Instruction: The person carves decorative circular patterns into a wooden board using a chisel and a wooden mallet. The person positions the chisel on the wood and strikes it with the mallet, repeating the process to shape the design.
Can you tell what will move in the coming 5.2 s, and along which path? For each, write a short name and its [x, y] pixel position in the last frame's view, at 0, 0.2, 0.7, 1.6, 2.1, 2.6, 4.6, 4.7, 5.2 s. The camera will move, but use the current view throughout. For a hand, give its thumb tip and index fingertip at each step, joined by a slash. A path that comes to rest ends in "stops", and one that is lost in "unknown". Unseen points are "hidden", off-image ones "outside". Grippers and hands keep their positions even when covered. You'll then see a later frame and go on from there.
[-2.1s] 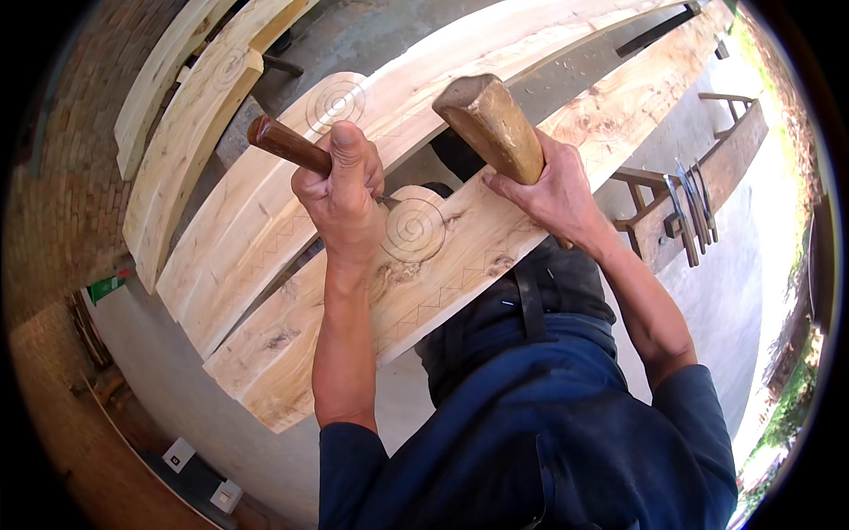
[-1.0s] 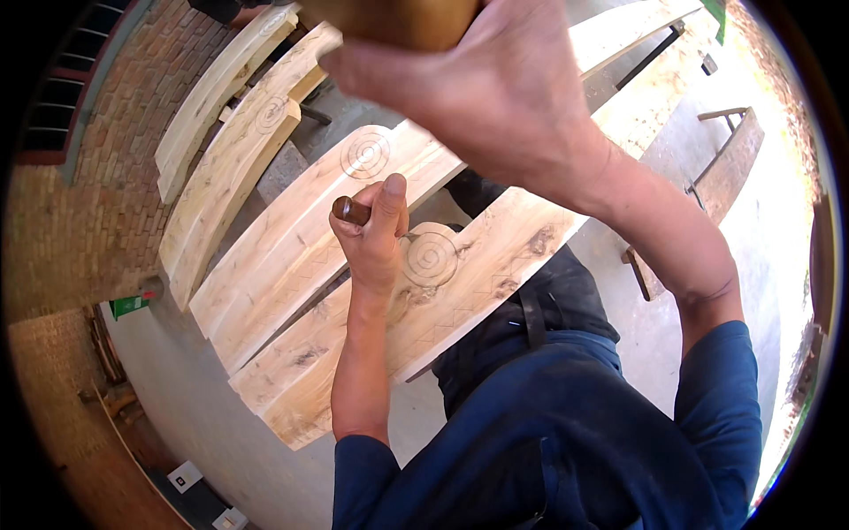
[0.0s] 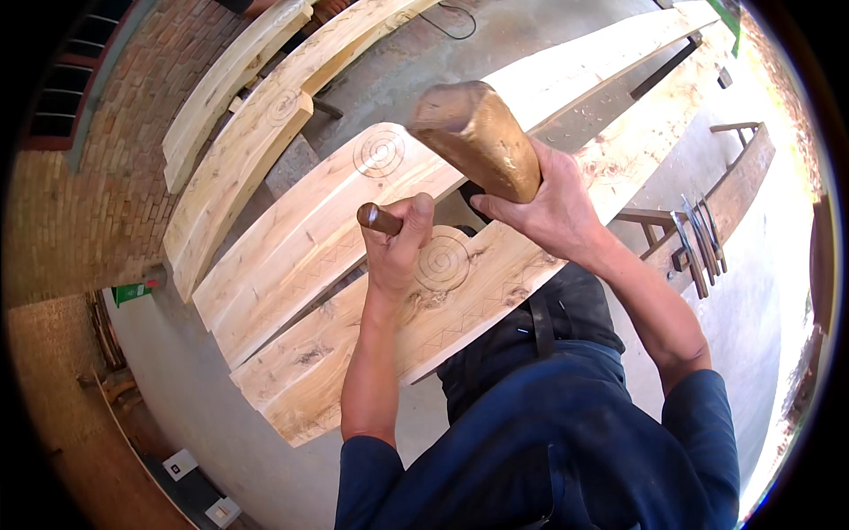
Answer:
wood-handled chisel: [386, 223] [426, 169] [326, 236] [338, 217] [353, 232] [362, 248] [327, 266] [328, 267] [329, 258]
wooden mallet: [488, 150] [516, 203] [510, 212] [508, 210] [424, 135] [427, 144] [503, 211] stops
left hand: [430, 193]/[412, 241] [447, 154]/[431, 209] [326, 196]/[348, 249] [346, 177]/[360, 232] [371, 187]/[376, 242] [379, 200]/[385, 254] [320, 224]/[346, 272] [320, 226]/[347, 272] [319, 217]/[349, 265]
right hand: [484, 192]/[487, 153] [497, 223]/[502, 206] [493, 229]/[503, 216] [492, 230]/[503, 214] [452, 156]/[440, 89] [353, 147]/[356, 139] [490, 231]/[500, 211] stops

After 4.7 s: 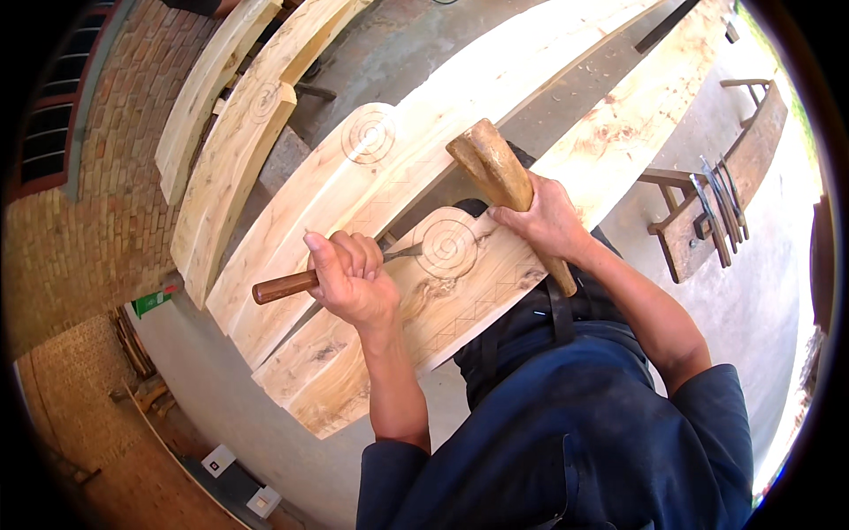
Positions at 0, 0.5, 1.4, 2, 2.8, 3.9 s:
wood-handled chisel: [318, 278] [319, 268] hidden hidden hidden [320, 327]
wooden mallet: [507, 188] [506, 187] [275, 183] [256, 164] [40, 202] [515, 185]
left hand: [302, 237]/[340, 278] [300, 228]/[342, 271] [391, 227]/[321, 217] [354, 217]/[343, 195] [350, 221]/[352, 221] [293, 294]/[343, 317]
right hand: [494, 212]/[505, 187] [494, 213]/[504, 187] [307, 237]/[282, 218] [263, 214]/[240, 204] [170, 216]/[167, 194] [499, 200]/[508, 185]

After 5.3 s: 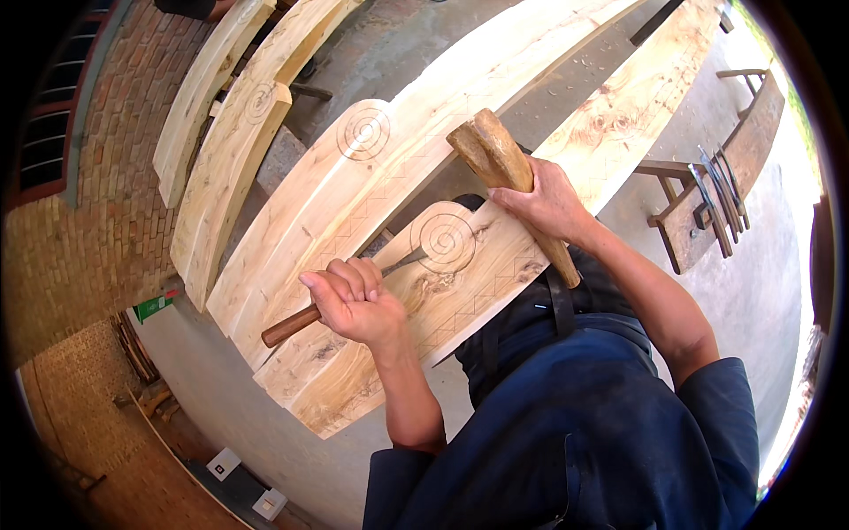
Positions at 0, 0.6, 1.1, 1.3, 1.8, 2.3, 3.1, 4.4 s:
wood-handled chisel: [322, 309] [332, 249] [336, 267] [337, 273] [341, 288] [337, 296] [331, 310] [336, 289]
wooden mallet: [508, 176] [495, 167] hidden [358, 156] [300, 177] [245, 338] [508, 178] [482, 177]
left hand: [295, 276]/[343, 303] [330, 201]/[354, 256] [373, 222]/[370, 229] [401, 231]/[351, 213] [399, 241]/[353, 230] [370, 232]/[353, 230] [313, 272]/[356, 301] [336, 253]/[363, 289]
right hand: [493, 195]/[504, 180] [483, 192]/[488, 165] [243, 178]/[241, 107] [293, 225]/[283, 191] [278, 219]/[260, 183] [301, 252]/[293, 221] [496, 202]/[507, 186] [474, 209]/[482, 174]

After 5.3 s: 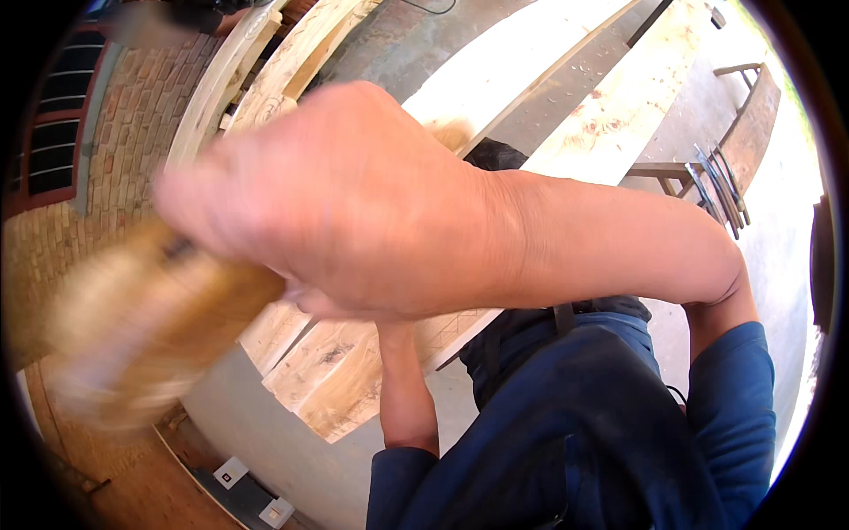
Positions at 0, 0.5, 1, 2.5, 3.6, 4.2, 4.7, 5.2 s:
wood-handled chisel: [323, 295] [313, 295] [335, 327] [372, 257] hidden hidden [366, 302] [305, 306]
wooden mallet: [186, 305] [510, 185] [509, 189] [352, 241] hidden [89, 356] [382, 224] [528, 181]
left hand: [357, 244]/[376, 274] [299, 259]/[342, 293] [309, 296]/[352, 320] [391, 228]/[399, 247] [365, 264]/[347, 235] [393, 266]/[360, 242] [389, 266]/[383, 263] [265, 277]/[310, 302]
right hand: [285, 244]/[277, 216] [496, 214]/[503, 187] [497, 213]/[507, 190] [379, 236]/[333, 203] [238, 287]/[213, 258] [216, 322]/[222, 303] [338, 244]/[330, 233] [511, 201]/[515, 181]

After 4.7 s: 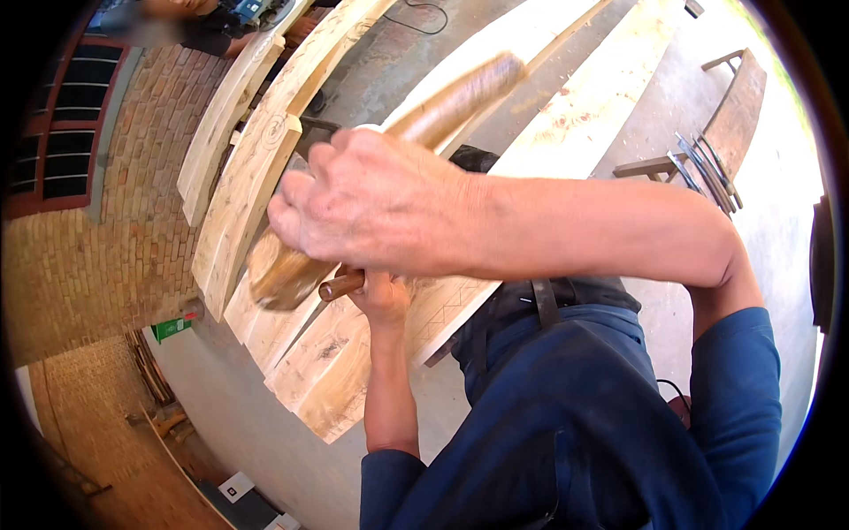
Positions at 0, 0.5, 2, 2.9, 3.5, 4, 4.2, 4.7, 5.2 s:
wood-handled chisel: [354, 281] [299, 281] [338, 243] [356, 284] [330, 280] [308, 276] [301, 284] [325, 288] [327, 290]
wooden mallet: [356, 192] [506, 173] [508, 174] [345, 194] [130, 287] [470, 156] [501, 189] [494, 194] [493, 195]
left hand: [374, 246]/[370, 247] [264, 253]/[304, 279] [343, 203]/[358, 253] [359, 244]/[374, 272] [384, 255]/[349, 240] [283, 244]/[319, 274] [281, 257]/[315, 287] [316, 269]/[345, 293] [321, 263]/[344, 296]
right hand: [320, 209]/[314, 198] [490, 191]/[495, 175] [491, 190]/[497, 182] [291, 211]/[271, 199] [234, 232]/[234, 221] [463, 194]/[459, 154] [488, 214]/[491, 185] [486, 223]/[489, 195] [486, 225]/[490, 198]

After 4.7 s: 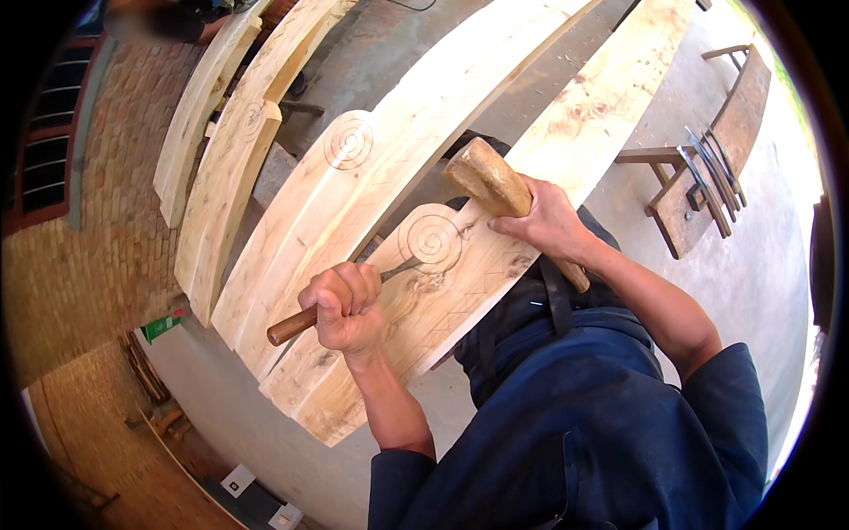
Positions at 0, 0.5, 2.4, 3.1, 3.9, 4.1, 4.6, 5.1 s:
wood-handled chisel: [321, 311] [323, 314] [328, 293] [327, 293] [326, 291] [326, 292] [325, 294] [346, 325]
wooden mallet: [503, 191] [502, 192] [519, 180] stops
left hand: [310, 294]/[343, 312] [315, 287]/[343, 316] [301, 254]/[341, 291] [298, 254]/[338, 290] [297, 252]/[337, 290] [297, 252]/[336, 290] [295, 253]/[335, 291] [321, 280]/[360, 313]
right hand: [495, 224]/[496, 191] [495, 226]/[497, 194] [506, 203]/[509, 172] stops

